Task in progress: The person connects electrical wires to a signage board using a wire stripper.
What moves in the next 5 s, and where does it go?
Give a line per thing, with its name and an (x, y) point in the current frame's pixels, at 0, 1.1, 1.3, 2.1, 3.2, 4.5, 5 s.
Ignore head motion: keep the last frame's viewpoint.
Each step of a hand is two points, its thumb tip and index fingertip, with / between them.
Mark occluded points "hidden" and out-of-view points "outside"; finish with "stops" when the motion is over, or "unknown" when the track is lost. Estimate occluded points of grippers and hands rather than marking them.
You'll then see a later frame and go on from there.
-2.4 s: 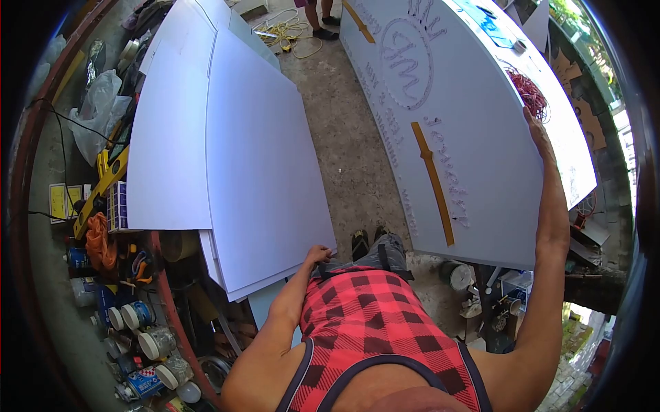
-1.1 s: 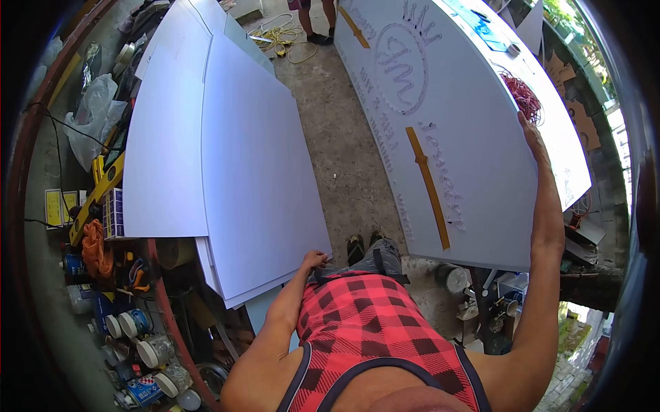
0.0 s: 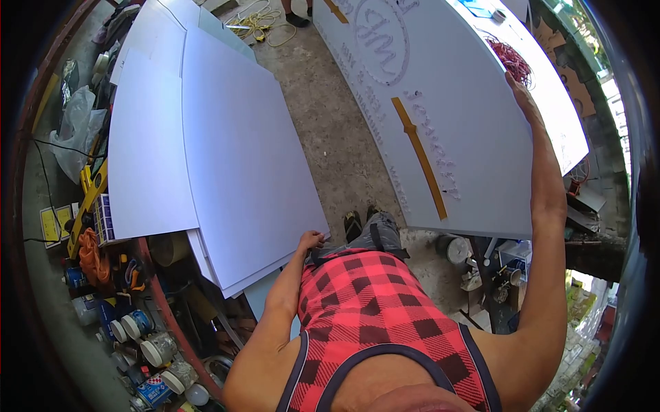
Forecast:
large white signage board with logo and gold strips: (415, 82) (414, 84) (414, 84) (411, 71) (412, 75) (406, 64) (398, 46)
left hand: (323, 233)/(325, 236) (323, 232)/(325, 235) (323, 232)/(324, 235) (322, 232)/(322, 235) (319, 232)/(321, 235) (312, 199)/(313, 204) (264, 190)/(264, 190)
right hand: (507, 71)/(506, 78) (506, 71)/(507, 78) (506, 71)/(505, 77) (508, 74)/(506, 82) (507, 71)/(506, 79) (498, 70)/(506, 62) (335, 109)/(331, 107)

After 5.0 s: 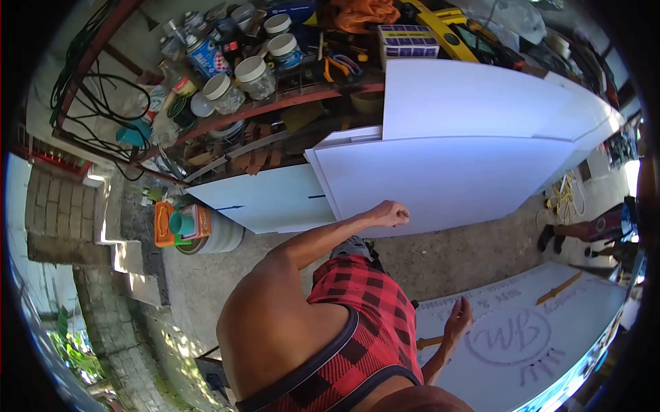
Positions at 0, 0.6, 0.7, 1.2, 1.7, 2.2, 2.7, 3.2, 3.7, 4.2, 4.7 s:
left hand: (408, 221)/(407, 218) (398, 253)/(399, 249) (403, 256)/(404, 252) (461, 244)/(459, 238) (604, 105)/(605, 91) (591, 69)/(588, 65) (607, 184)/(604, 178) (532, 232)/(528, 229) (537, 225)/(532, 223) (537, 236)/(532, 231) (540, 242)/(536, 236)
right hand: (460, 303)/(464, 298) (443, 292)/(443, 287) (442, 298)/(442, 292) (479, 297)/(479, 294) (515, 266)/(514, 263) (527, 299)/(523, 298) (568, 280)/(566, 279) (537, 291)/(533, 292) (591, 355)/(588, 356) (543, 396)/(539, 397) (535, 391)/(530, 391)

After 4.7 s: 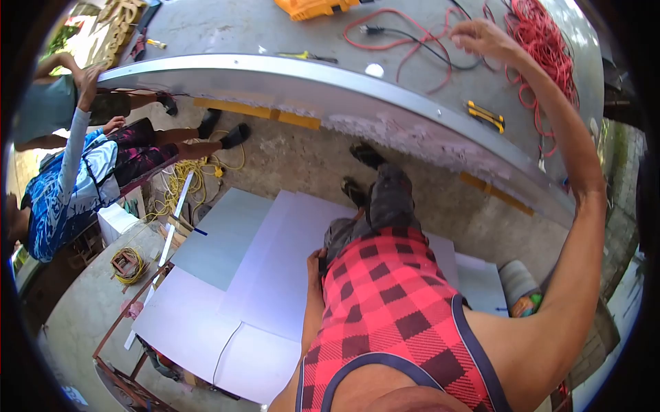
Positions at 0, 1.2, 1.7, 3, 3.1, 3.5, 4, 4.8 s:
large white signage board with logo and gold strips: (382, 126) (476, 205) (509, 238) (561, 288) (563, 289) (572, 289) (572, 284) (561, 255)
left hand: (325, 249)/(325, 249) (388, 254)/(385, 251) (384, 329)/(373, 341) (578, 287)/(578, 284) (588, 279)/(588, 276) (601, 270)/(603, 267) (600, 263)/(601, 256) (595, 270)/(595, 268)
right hand: (454, 43)/(451, 42) (603, 261)/(605, 248) (598, 246)/(602, 231) (612, 247)/(605, 233) (605, 254)/(603, 240) (602, 256)/(602, 244) (599, 259)/(600, 247) (577, 236)/(571, 234)

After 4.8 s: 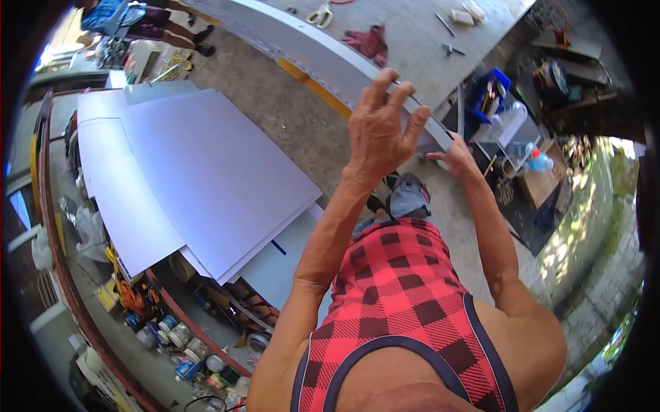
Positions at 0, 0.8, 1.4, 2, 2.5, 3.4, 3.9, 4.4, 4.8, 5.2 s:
large white signage board with logo and gold strips: (273, 36) (268, 84) (219, 77) (182, 153) (175, 209) (166, 226) (161, 248) (162, 259) hidden hidden
left hand: (427, 116)/(413, 95) (357, 159)/(289, 137) (332, 184)/(276, 163) (291, 230)/(244, 208) (254, 273)/(217, 254) (242, 286)/(212, 270) (235, 280)/(204, 266) (236, 291)/(206, 276) unknown
right hand: (437, 130)/(426, 133) (397, 152)/(396, 161) (452, 158)/(458, 159) (349, 231)/(355, 210) (310, 277)/(313, 258) (295, 284)/(298, 267) unknown

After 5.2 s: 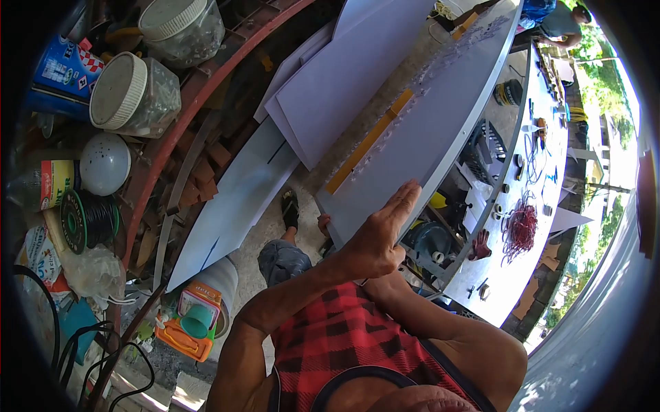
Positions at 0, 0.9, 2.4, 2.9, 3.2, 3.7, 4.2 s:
large white signage board with logo and gold strips: hidden (438, 80) (434, 76) (416, 69) (420, 73) (414, 70) (372, 61)

